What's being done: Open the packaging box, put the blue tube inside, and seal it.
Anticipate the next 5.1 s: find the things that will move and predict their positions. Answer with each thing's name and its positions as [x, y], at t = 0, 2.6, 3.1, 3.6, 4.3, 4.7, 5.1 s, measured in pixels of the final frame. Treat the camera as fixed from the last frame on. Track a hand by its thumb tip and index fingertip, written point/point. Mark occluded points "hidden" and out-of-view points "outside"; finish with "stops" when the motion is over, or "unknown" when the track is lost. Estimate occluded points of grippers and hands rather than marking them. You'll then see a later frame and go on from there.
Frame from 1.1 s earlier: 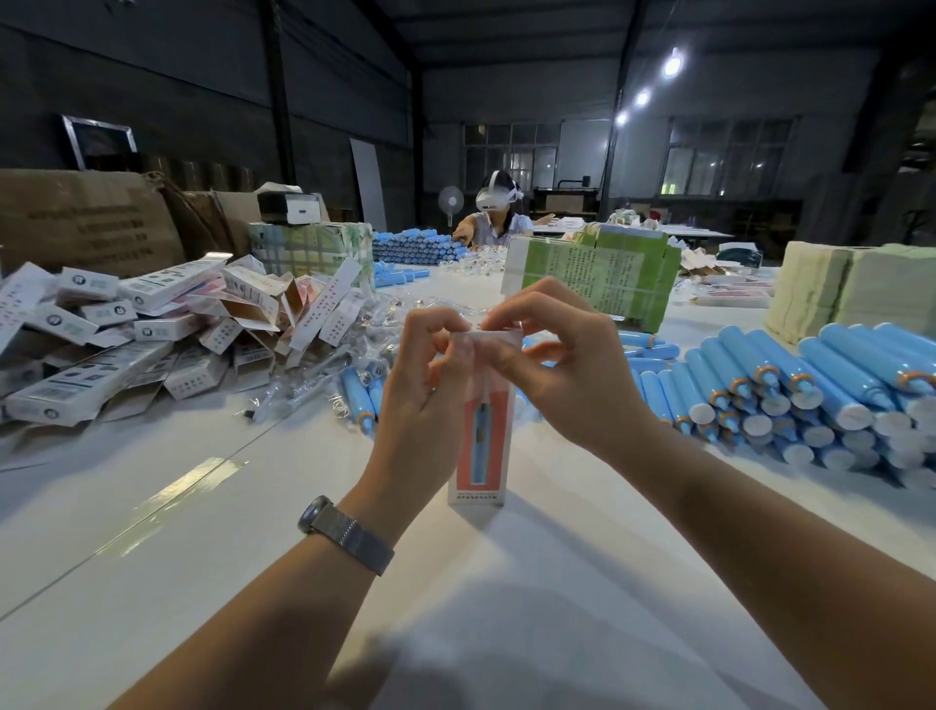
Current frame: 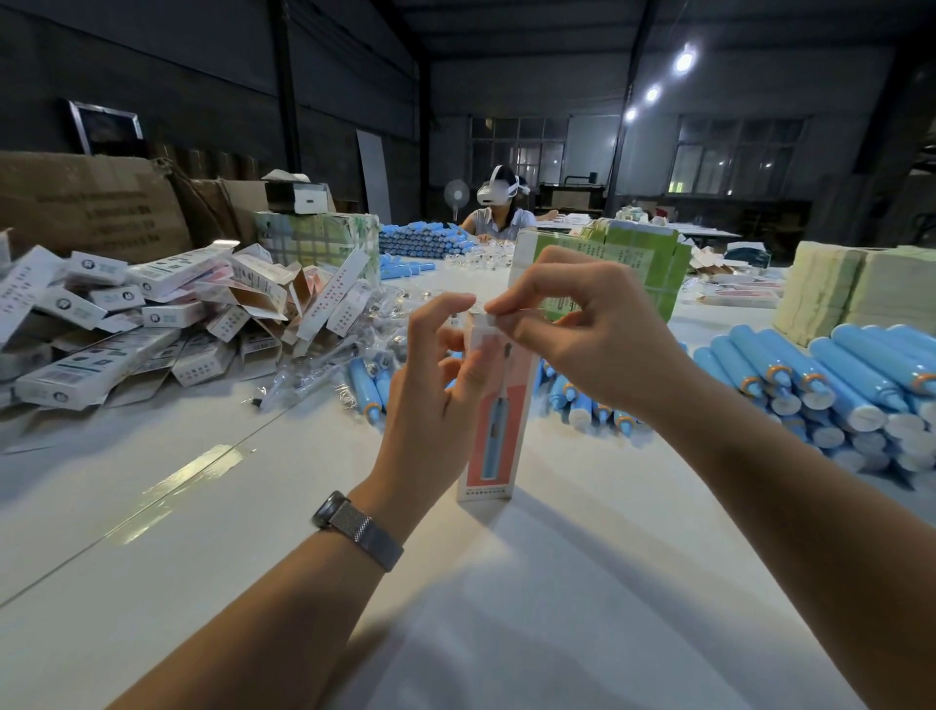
white and pink packaging box: [494, 410] hidden hidden outside hidden hidden hidden
white and pink packaging box: hidden hidden hidden hidden hidden [251, 271] [425, 341]

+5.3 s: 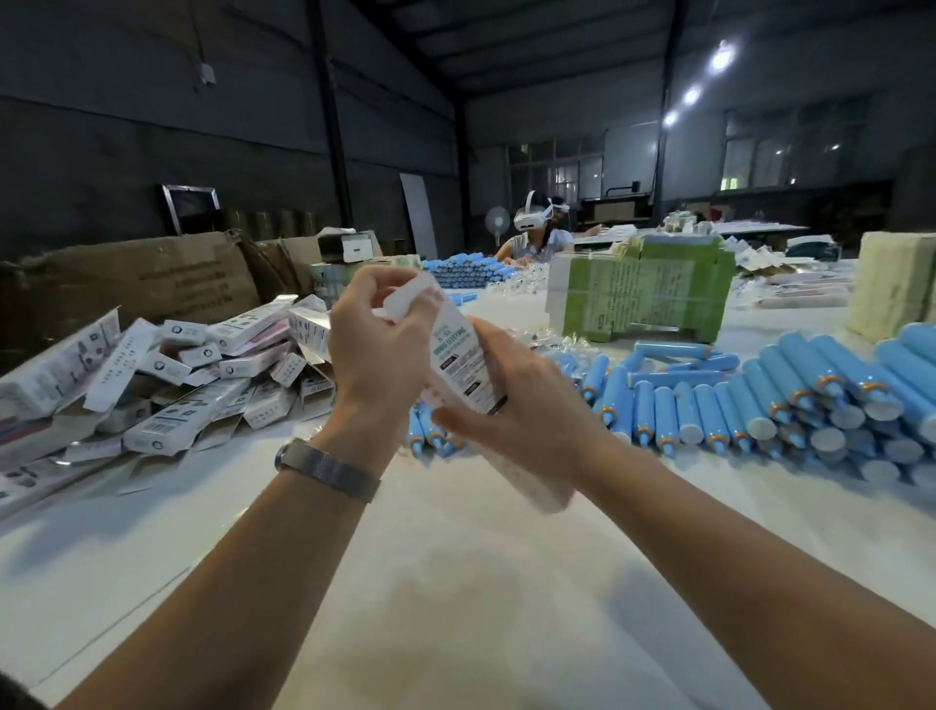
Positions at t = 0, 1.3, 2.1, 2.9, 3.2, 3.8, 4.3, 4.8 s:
white and pink packaging box: [475, 384] [472, 402] [454, 391] [479, 399] [475, 391] [474, 390] [462, 386] [475, 390]
blue tube: hidden [598, 408] [556, 260] [502, 340] hidden hidden hidden hidden
brush head in clear wrapper: hidden hidden hidden hidden hidden hidden [514, 316] [498, 351]
left hand: [430, 279]/[421, 274] [484, 394]/[455, 386] [457, 396]/[441, 379] [483, 404]/[468, 396] [481, 410]/[467, 393] [478, 403]/[460, 387] [469, 398]/[449, 388] [481, 402]/[459, 395]
right hand: [434, 402]/[455, 317] [608, 432]/[586, 428] [623, 185]/[650, 171] [515, 295]/[529, 278] [474, 364]/[467, 343] [546, 368]/[545, 355] [534, 309]/[524, 304] [507, 339]/[504, 312]

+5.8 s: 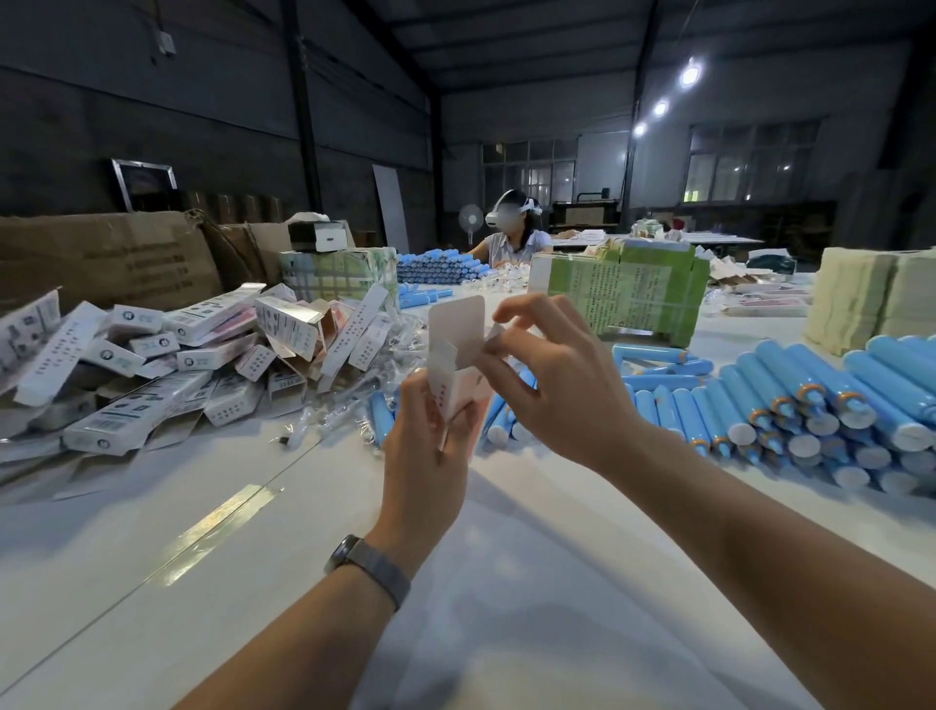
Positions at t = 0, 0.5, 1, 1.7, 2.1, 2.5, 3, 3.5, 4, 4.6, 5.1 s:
white and pink packaging box: [458, 388] [470, 411] [470, 421] [475, 435] [478, 438] [479, 441] stops
left hand: [475, 399]/[447, 386] [453, 376]/[436, 331] [446, 373]/[455, 347] [443, 370]/[455, 346] [451, 376]/[459, 343] [453, 375]/[471, 345] [453, 365]/[469, 351] [453, 354]/[465, 357] [470, 370]/[455, 343] [469, 375]/[460, 338] [461, 372]/[454, 354]
right hand: [483, 349]/[493, 348] [471, 376]/[494, 314] [471, 375]/[492, 314] [474, 381]/[482, 351] [477, 379]/[489, 293] [478, 357]/[486, 350] [482, 356]/[474, 348] [472, 362]/[470, 353] [470, 353]/[459, 347] [476, 342]/[464, 342] [470, 357]/[466, 340]

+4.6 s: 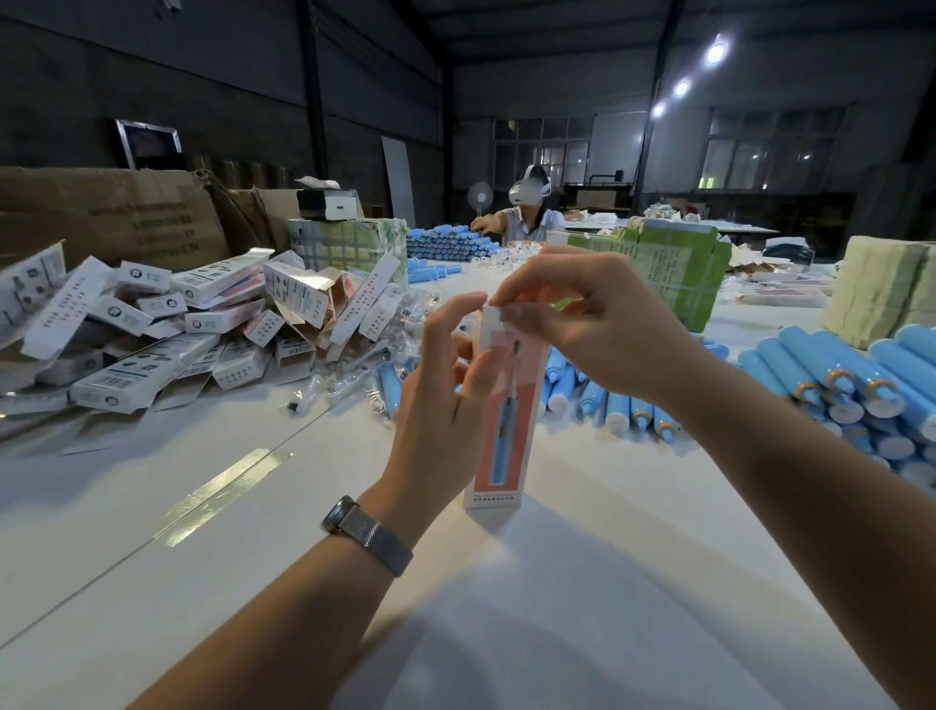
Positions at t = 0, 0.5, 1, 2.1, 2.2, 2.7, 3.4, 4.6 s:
white and pink packaging box: [146, 370] [146, 370] [146, 370] [146, 370] [146, 370] [146, 370] [146, 370] [374, 251]
left hand: [492, 343]/[485, 303] [485, 339]/[478, 320] [482, 341]/[476, 326] unknown
right hand: [501, 309]/[489, 307] [494, 323]/[492, 305] [504, 333]/[525, 320] unknown

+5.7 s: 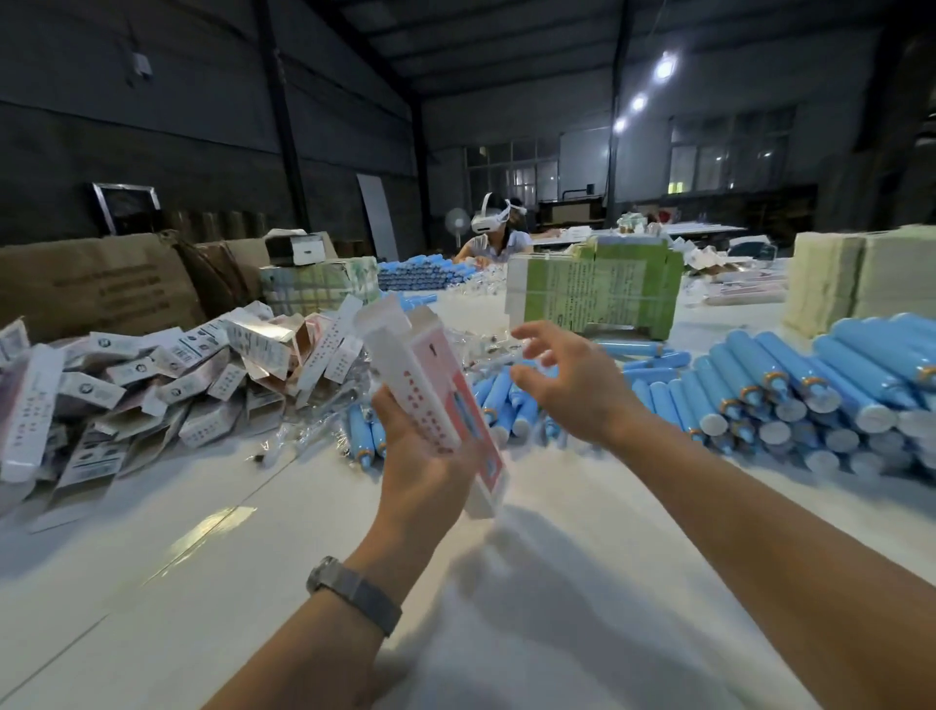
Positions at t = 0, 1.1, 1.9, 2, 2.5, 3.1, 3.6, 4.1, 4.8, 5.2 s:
white and pink packaging box: [439, 410] [434, 393] [464, 404] [453, 407] [418, 390] [364, 380] [384, 375] [416, 389] [436, 386] [446, 426]
blue tube: hidden [567, 367] [500, 339] [478, 349] hidden hidden hidden hidden hidden hidden
left hand: [483, 435]/[435, 386] [442, 415]/[424, 381] [471, 417]/[461, 417] [463, 412]/[447, 418] [435, 404]/[416, 402] [390, 386]/[371, 379] [409, 389]/[394, 391] [434, 400]/[417, 410] [468, 413]/[455, 402] [438, 381]/[420, 341]
right hand: [510, 363]/[507, 333] [634, 279]/[616, 272] [523, 277]/[514, 261] [504, 293]/[493, 264] [462, 375]/[426, 341] [438, 377]/[427, 369] [432, 342]/[428, 325] [470, 289]/[477, 282] [457, 367]/[439, 367] [440, 377]/[463, 302]

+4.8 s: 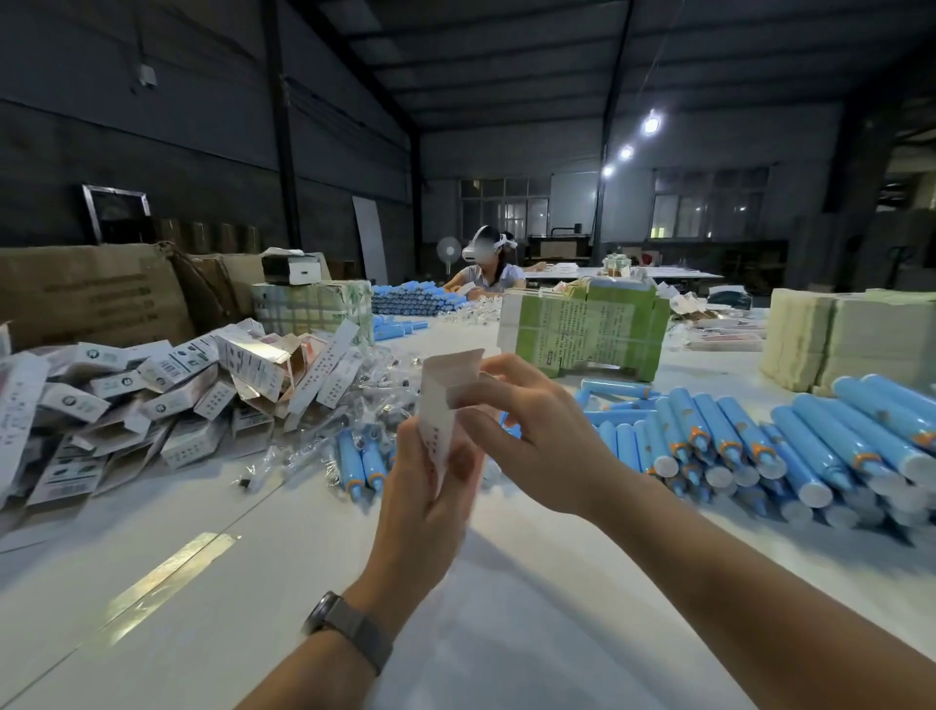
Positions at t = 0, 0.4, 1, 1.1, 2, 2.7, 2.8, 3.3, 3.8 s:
white and pink packaging box: [448, 425] [459, 466] [464, 473] [463, 475] [464, 483] [468, 488] [468, 489] [469, 484] [472, 482]
left hand: [470, 450]/[459, 438] [444, 417]/[427, 376] [444, 426]/[450, 399] [447, 426]/[451, 399] [444, 415]/[428, 396] [443, 413]/[454, 410] [444, 413]/[451, 412] [454, 420]/[443, 392] [458, 425]/[460, 395]
right hand: [463, 404]/[444, 402] [447, 414]/[475, 344] [462, 420]/[478, 387] [464, 421]/[479, 388] [457, 418]/[465, 391] [461, 409]/[457, 401] [461, 407]/[459, 404] [460, 403]/[461, 399] [462, 398]/[456, 394]

